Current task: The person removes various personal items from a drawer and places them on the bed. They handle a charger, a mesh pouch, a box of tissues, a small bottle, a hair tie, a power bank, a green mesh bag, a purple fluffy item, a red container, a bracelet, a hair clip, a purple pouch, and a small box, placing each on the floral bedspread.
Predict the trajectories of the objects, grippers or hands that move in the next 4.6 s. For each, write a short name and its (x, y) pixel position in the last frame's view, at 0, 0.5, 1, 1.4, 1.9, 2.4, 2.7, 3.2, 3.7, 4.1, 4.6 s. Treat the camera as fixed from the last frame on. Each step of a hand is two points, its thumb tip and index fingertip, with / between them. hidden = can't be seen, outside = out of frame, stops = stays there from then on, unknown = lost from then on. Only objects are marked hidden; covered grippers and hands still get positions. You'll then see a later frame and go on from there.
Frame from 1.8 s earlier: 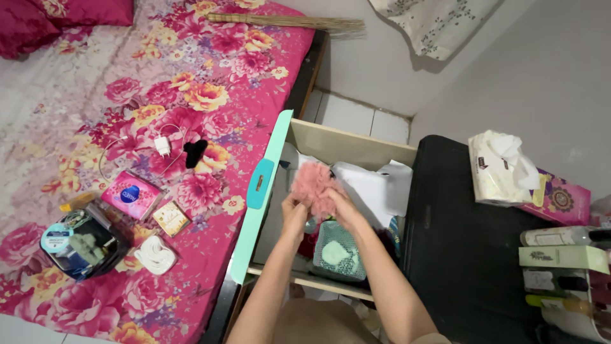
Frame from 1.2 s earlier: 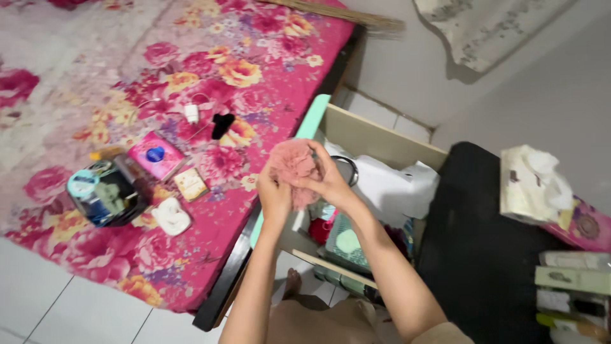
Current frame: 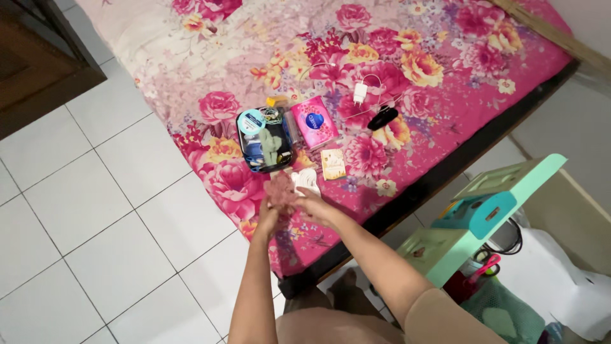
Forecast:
silver power bank with black cable: hidden hidden (495, 218) (495, 218) (481, 219) (485, 223) (503, 225) (601, 235) (592, 184) (427, 142) (362, 163)
left hand: (281, 208)/(270, 196) (314, 194)/(309, 183) (499, 234)/(492, 225) (481, 212)/(464, 220) (469, 211)/(447, 211) (471, 218)/(438, 199) (489, 213)/(471, 212) (515, 211)/(504, 215) (529, 202)/(563, 227) (392, 170)/(397, 156) (346, 184)/(346, 183)
right hand: (295, 204)/(298, 189) (312, 193)/(311, 176) (573, 255)/(568, 242) (504, 248)/(513, 246) (488, 229)/(504, 226) (508, 232)/(492, 234) (529, 241)/(510, 239) outside/(600, 259) outside (464, 168)/(448, 166) (376, 171)/(365, 173)

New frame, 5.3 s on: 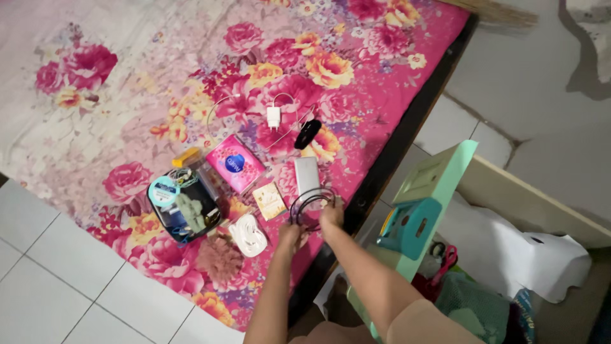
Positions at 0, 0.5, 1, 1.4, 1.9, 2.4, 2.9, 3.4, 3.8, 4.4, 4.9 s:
green mesh pouch: (470, 308) (470, 308) (470, 308) (463, 306) (476, 307) (520, 320) (413, 275) (251, 285) (256, 284) (265, 293) (265, 293)
left hand: (305, 222)/(305, 221) (281, 199)/(279, 203) (408, 252)/(405, 243) (457, 299)/(434, 274) (473, 303)/(446, 279) outside/(493, 291) (395, 300)/(371, 252) (244, 302)/(241, 291) (257, 297)/(244, 288) (252, 287)/(239, 276) (490, 343)/(495, 329)
right hand: (331, 194)/(333, 193) (289, 199)/(314, 180) (477, 259)/(475, 244) (463, 305)/(518, 291) (477, 310)/(509, 291) (546, 303)/(529, 284) (447, 258)/(438, 225) (246, 277)/(249, 255) (263, 289)/(268, 255) (281, 342)/(277, 300) (484, 333)/(485, 313)

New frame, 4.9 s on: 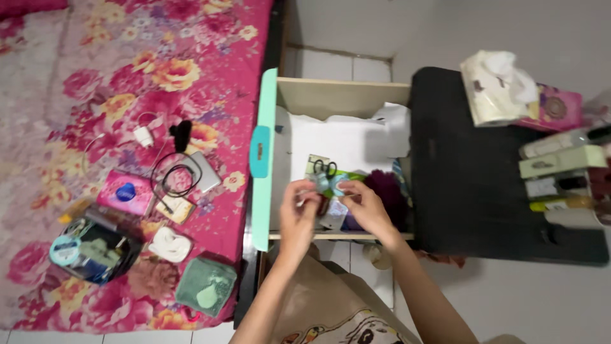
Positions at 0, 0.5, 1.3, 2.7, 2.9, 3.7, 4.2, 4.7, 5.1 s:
dark purple fluffy scrunchie: (384, 191) (364, 185) (297, 174) (197, 231) stops
red velvet jewelry box: (310, 202) (310, 202) (310, 202) (310, 202) (310, 202) (310, 202) (313, 202) (312, 195) (312, 182)
left hand: (315, 197)/(313, 186) (352, 193)/(346, 191) (283, 186)/(281, 173) (190, 232)/(181, 232) (176, 231)/(173, 226) (317, 176)/(310, 169) (318, 206)/(304, 196) (318, 208)/(305, 198) (317, 188)/(303, 182)
right hand: (340, 200)/(339, 188) (352, 191)/(365, 190) (320, 152)/(310, 143) (202, 227)/(206, 218) (171, 224)/(175, 214) (321, 179)/(320, 177) (319, 204)/(317, 201) (318, 198)/(315, 193) (325, 184)/(320, 174)

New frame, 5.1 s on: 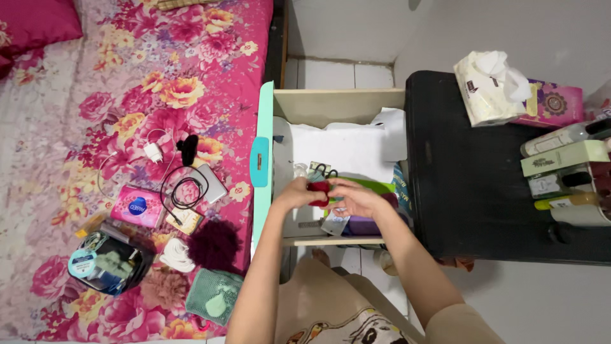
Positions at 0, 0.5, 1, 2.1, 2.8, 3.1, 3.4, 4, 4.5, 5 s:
red velvet jewelry box: (319, 192) (321, 178) (323, 184) (310, 198) (320, 189) (321, 186) (321, 182) (320, 179) (314, 182) (299, 189)
thin silver chain: hidden hidden hidden (312, 170) (313, 184) (323, 183) (323, 178) (321, 175) (318, 180) hidden
left hand: (324, 197)/(311, 192) (326, 184)/(312, 176) (313, 176)/(314, 181) (289, 192)/(297, 189) (297, 189)/(316, 173) (302, 189)/(311, 171) (306, 188)/(309, 170) (309, 183)/(306, 165) (296, 186)/(302, 165) (284, 183)/(307, 170)
right hand: (332, 193)/(326, 183) (338, 175)/(322, 168) (337, 184)/(323, 170) (320, 157)/(321, 166) (322, 172)/(325, 173) (339, 165)/(340, 167) (336, 166)/(345, 168) (330, 172)/(324, 163) (336, 174)/(324, 163) (310, 195)/(303, 169)

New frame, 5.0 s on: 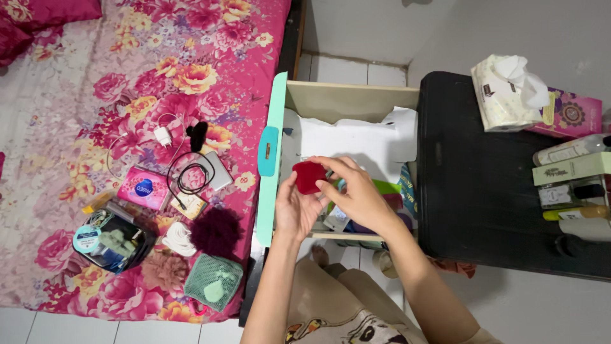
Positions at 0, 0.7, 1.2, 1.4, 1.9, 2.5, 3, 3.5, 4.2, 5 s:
green mesh pouch: (213, 282) (213, 282) (213, 282) (213, 282) (213, 282) (202, 290) (212, 286) stops
red velvet jewelry box: (309, 177) (298, 179) (249, 193) (215, 210) (166, 268) (186, 271) (185, 271) (175, 268) stops
left hand: (293, 172)/(316, 162) (271, 176)/(301, 160) (233, 200)/(243, 174) (198, 218)/(207, 192) (167, 266)/(170, 257) (184, 270)/(180, 269) (188, 272)/(172, 274) (176, 253)/(184, 249) (314, 170)/(316, 167) (311, 172)/(305, 173)
right hand: (319, 186)/(313, 159) (297, 199)/(299, 159) (251, 213)/(249, 171) (220, 233)/(209, 194) (166, 280)/(145, 259) (192, 272)/(186, 261) (206, 271)/(199, 261) (174, 267)/(162, 248) (322, 173)/(319, 160) (324, 165)/(320, 162)

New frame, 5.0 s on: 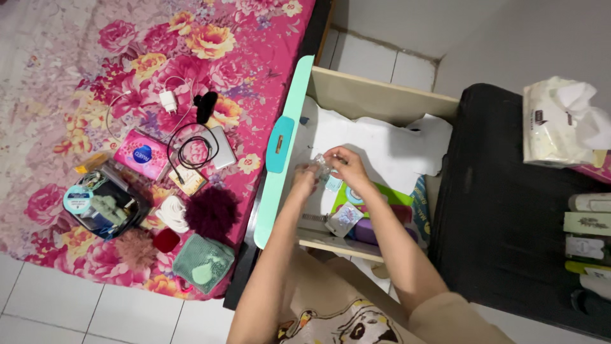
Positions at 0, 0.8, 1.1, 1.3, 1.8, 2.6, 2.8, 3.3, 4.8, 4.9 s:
small clear plastic container: (321, 166) (222, 171) (160, 200) (150, 216) (166, 225) (151, 222) stops
small light blue packet: hidden hidden (340, 166) (340, 166) (340, 166) (340, 166) (340, 166) (340, 166) (319, 159) (320, 159)
left hand: (315, 166)/(309, 165) (215, 178)/(216, 168) (154, 211)/(156, 204) (142, 224)/(142, 224) (161, 232)/(158, 230) (139, 231)/(145, 219) (142, 215)/(152, 203) (308, 154)/(312, 151) (316, 167)/(311, 161) (316, 167)/(311, 161)
right hand: (331, 162)/(328, 159) (231, 171)/(227, 157) (167, 201)/(167, 195) (158, 215)/(156, 207) (174, 226)/(174, 221) (165, 215)/(163, 211) (149, 199)/(145, 190) (346, 137)/(343, 129) (355, 176)/(337, 158) (352, 172)/(337, 160)

